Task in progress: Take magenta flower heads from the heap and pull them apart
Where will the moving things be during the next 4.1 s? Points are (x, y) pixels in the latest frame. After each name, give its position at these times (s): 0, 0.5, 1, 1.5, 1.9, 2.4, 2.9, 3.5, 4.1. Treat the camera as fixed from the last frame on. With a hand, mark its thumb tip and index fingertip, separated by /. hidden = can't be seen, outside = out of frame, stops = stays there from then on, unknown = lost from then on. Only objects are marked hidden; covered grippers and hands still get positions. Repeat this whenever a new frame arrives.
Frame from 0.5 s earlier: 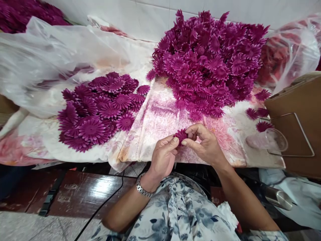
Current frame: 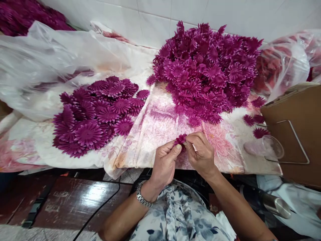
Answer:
stack of magenta flower heads: (181, 141) (176, 140) (176, 135) (176, 138) (176, 136) (176, 132) (175, 140) (173, 138) (176, 143)
left hand: (185, 145)/(185, 147) (176, 138)/(174, 139) (178, 137)/(180, 140) (180, 139)/(179, 146) (175, 136)/(175, 136) (178, 134)/(177, 137) (181, 142)/(181, 143) (176, 140)/(176, 142) (178, 144)/(178, 152)
right hand: (186, 141)/(182, 143) (228, 85)/(224, 86) (179, 139)/(181, 139) (182, 136)/(180, 139) (214, 83)/(211, 87) (181, 130)/(183, 130) (181, 139)/(180, 142) (198, 128)/(197, 127) (183, 142)/(180, 145)

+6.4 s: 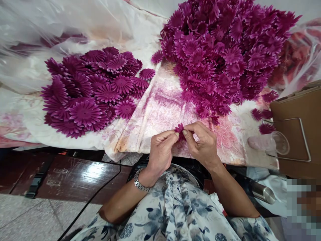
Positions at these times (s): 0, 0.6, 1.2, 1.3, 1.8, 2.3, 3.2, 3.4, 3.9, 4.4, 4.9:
stack of magenta flower heads: (180, 131) (182, 134) (181, 134) (182, 132) (181, 137) (180, 141) (178, 138) (178, 134) (180, 135) (184, 134) (185, 135)
left hand: (182, 133)/(173, 147) (184, 135)/(184, 132) (179, 133)/(182, 130) (178, 133)/(182, 130) (184, 136)/(182, 139) (183, 134)/(183, 145) (176, 128)/(174, 144) (184, 134)/(180, 138) (180, 129)/(180, 142) (184, 132)/(181, 143) (188, 135)/(184, 143)
right hand: (186, 131)/(183, 134) (187, 131)/(185, 134) (187, 132)/(184, 130) (188, 132)/(187, 132) (193, 134)/(189, 132) (197, 136)/(193, 136) (193, 138)/(189, 140) (193, 138)/(189, 140) (199, 139)/(194, 138) (184, 138)/(185, 134) (191, 134)/(188, 137)

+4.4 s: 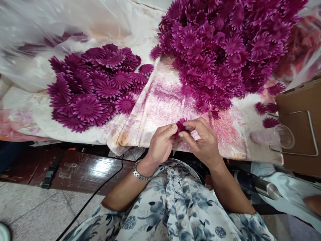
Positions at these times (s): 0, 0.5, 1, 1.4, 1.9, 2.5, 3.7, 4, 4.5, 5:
stack of magenta flower heads: (181, 127) (182, 128) (179, 123) (180, 127) (178, 127) (177, 133) (182, 128) (190, 130) (184, 134) (185, 131)
left hand: (181, 125)/(178, 136) (184, 127)/(181, 136) (180, 124)/(181, 128) (182, 130)/(184, 126) (184, 130)/(184, 130) (181, 128)/(178, 137) (180, 131)/(182, 133) (183, 140)/(192, 132) (181, 129)/(181, 130) (188, 132)/(186, 131)
right hand: (182, 131)/(183, 128) (188, 127)/(186, 130) (193, 118)/(194, 114) (185, 125)/(182, 127) (186, 125)/(182, 125) (193, 128)/(186, 125) (191, 128)/(188, 126) (183, 131)/(183, 125) (186, 129)/(186, 128) (190, 127)/(190, 133)

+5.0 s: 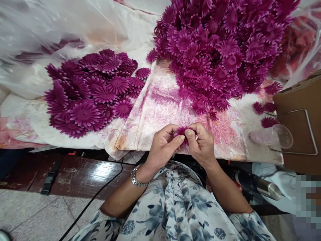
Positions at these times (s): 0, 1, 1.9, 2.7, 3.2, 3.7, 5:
left hand: (185, 136)/(183, 134) (182, 135)/(180, 136) (180, 134)/(178, 134) (181, 137)/(180, 140) (180, 137)/(184, 137) (177, 137)/(178, 138) (177, 127)/(174, 126)
right hand: (187, 130)/(187, 136) (185, 130)/(189, 141) (183, 136)/(183, 133) (186, 135)/(182, 137) (184, 133)/(185, 139) (180, 136)/(183, 142) (205, 124)/(202, 115)

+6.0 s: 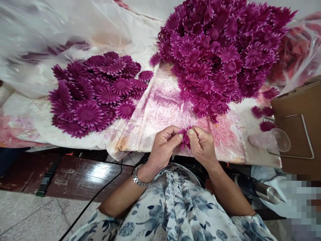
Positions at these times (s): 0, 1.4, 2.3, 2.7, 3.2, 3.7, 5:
stack of magenta flower heads: (185, 138) (180, 136) (179, 136) (176, 136) (177, 134) (179, 136) (161, 130)
left hand: (184, 135)/(182, 138) (178, 131)/(177, 131) (178, 135)/(177, 135) (177, 135)/(174, 129) (176, 136)/(175, 127) (177, 137)/(179, 129) (161, 129)/(164, 125)
right hand: (189, 131)/(193, 144) (183, 133)/(183, 137) (182, 133)/(181, 135) (217, 111)/(209, 113) (178, 134)/(179, 135) (183, 130)/(187, 142) (186, 136)/(185, 138)

